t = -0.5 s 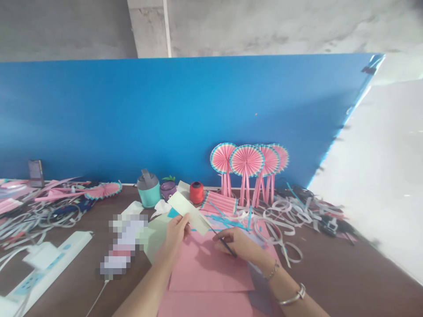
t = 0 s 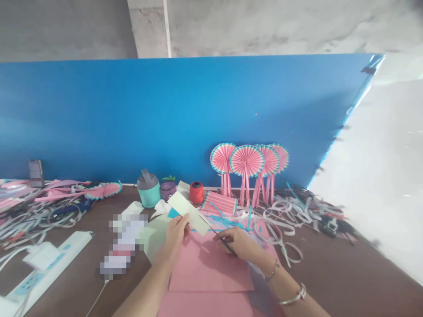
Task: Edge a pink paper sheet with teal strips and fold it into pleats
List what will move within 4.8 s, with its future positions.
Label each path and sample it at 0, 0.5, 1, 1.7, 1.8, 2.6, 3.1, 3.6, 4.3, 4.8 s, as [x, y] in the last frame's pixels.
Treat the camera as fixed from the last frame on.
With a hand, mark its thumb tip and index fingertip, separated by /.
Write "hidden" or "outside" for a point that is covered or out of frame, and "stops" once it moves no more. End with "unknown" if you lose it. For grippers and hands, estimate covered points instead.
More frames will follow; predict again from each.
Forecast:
pale green paper piece: [190, 213] [187, 211] [194, 217] [198, 220] [198, 220] [198, 220] [198, 220] [201, 222] [204, 225] [204, 225]
left hand: [191, 214]/[188, 227] [192, 214]/[190, 228] [195, 214]/[191, 229] [198, 218]/[194, 237] [198, 218]/[194, 236] [198, 218]/[194, 235] [199, 217]/[195, 236] [203, 219]/[198, 237] [209, 223]/[207, 242] unknown
right hand: [221, 246]/[213, 244] [218, 247]/[212, 245] [214, 247]/[213, 248] [212, 250]/[214, 249] [212, 250]/[212, 246] [211, 249]/[210, 244] [212, 249]/[212, 246] [213, 247]/[210, 241] [210, 244]/[207, 230] [208, 243]/[206, 230]

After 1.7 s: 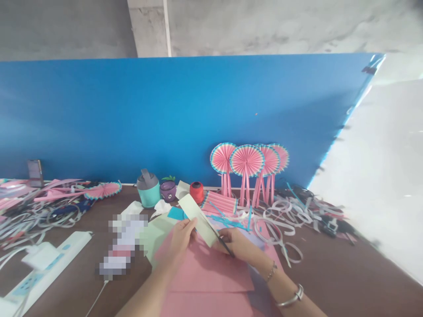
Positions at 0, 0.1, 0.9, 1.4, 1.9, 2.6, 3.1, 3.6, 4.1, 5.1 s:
pale green paper piece: [198, 220] [198, 220] [198, 220] [198, 220] [201, 222] [204, 225] [203, 225] stops
left hand: [198, 218]/[194, 237] [198, 218]/[194, 236] [198, 218]/[194, 235] [198, 217]/[195, 236] [203, 219]/[198, 238] [209, 223]/[207, 242] unknown
right hand: [211, 250]/[214, 250] [212, 250]/[212, 246] [211, 249]/[210, 244] [212, 249]/[212, 246] [213, 247]/[210, 241] [210, 245]/[207, 230] stops

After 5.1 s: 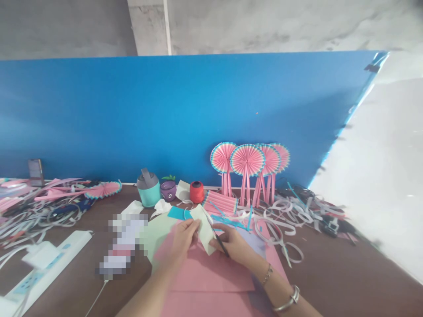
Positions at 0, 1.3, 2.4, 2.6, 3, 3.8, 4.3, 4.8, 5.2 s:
pale green paper piece: [204, 228] [205, 226] [179, 212] stops
black-handled scissors: [217, 238] [218, 236] [234, 224] [244, 219] [254, 222] [258, 226] stops
pink paper sheet with teal edge: [213, 262] [213, 262] [213, 262] [213, 262] [227, 270] [235, 280] [237, 281] [235, 279] [217, 273]
left hand: [202, 220]/[194, 234] [205, 223]/[199, 241] [176, 212]/[171, 207] [178, 210]/[161, 202] [223, 262]/[229, 269] [229, 275]/[225, 281] [230, 277]/[225, 281] [226, 267]/[226, 274] [204, 240]/[219, 230]
right hand: [211, 243]/[209, 229] [209, 240]/[207, 227] [231, 226]/[233, 223] [247, 220]/[245, 221] [257, 223]/[258, 216] [224, 235]/[223, 234] [219, 232]/[219, 236] [227, 231]/[221, 231] [227, 230]/[219, 229]

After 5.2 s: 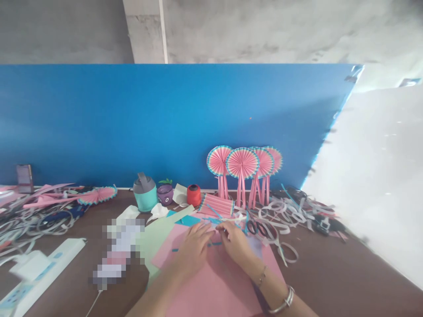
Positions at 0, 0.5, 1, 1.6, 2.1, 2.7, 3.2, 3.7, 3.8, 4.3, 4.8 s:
thin pale green paper strip: hidden hidden hidden [219, 262] [212, 223] [211, 229] [203, 227] [198, 236] stops
pink paper sheet with teal edge: [215, 276] [213, 280] [212, 281] [211, 278] [211, 267] stops
left hand: [202, 243]/[216, 233] [201, 241]/[214, 236] [197, 247]/[212, 239] [201, 240]/[206, 245] [198, 231]/[201, 236] [198, 230]/[202, 233] [186, 229]/[184, 234] [177, 233]/[176, 240] stops
right hand: [224, 233]/[217, 232] [222, 234]/[214, 233] [227, 247]/[217, 244] [225, 244]/[221, 245] [229, 226]/[222, 227] [218, 232]/[217, 237] [220, 229]/[216, 232] [223, 235]/[217, 233] [223, 236]/[216, 234] [224, 239]/[215, 236] [224, 240]/[215, 235]

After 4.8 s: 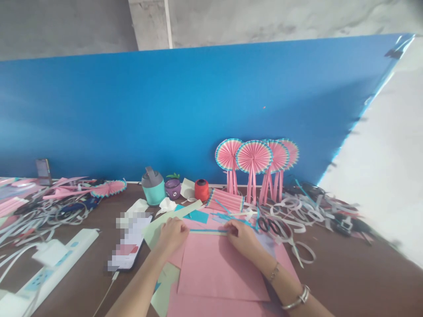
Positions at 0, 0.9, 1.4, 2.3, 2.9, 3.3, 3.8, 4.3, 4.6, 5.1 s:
thin pale green paper strip: [208, 233] [206, 232] [206, 233] [207, 233] [211, 233] [215, 235] [197, 238] hidden hidden hidden
pink paper sheet with teal edge: [220, 263] [220, 263] [220, 263] [220, 263] [220, 262] [217, 266] [222, 274] [220, 278] [219, 279] [218, 282]
left hand: [183, 228]/[184, 235] [182, 229]/[184, 235] [182, 229]/[184, 235] [183, 229]/[184, 233] [181, 229]/[185, 231] [187, 226]/[196, 224] [219, 262]/[228, 252] [216, 262]/[222, 260] [217, 259]/[222, 263] [214, 257]/[222, 261]
right hand: [234, 236]/[224, 231] [233, 235]/[224, 229] [232, 236]/[224, 228] [233, 235]/[224, 227] [243, 233]/[235, 226] [247, 227]/[242, 230] [243, 218]/[236, 214] [238, 220]/[230, 222] [238, 223]/[227, 220] [233, 230]/[230, 240]

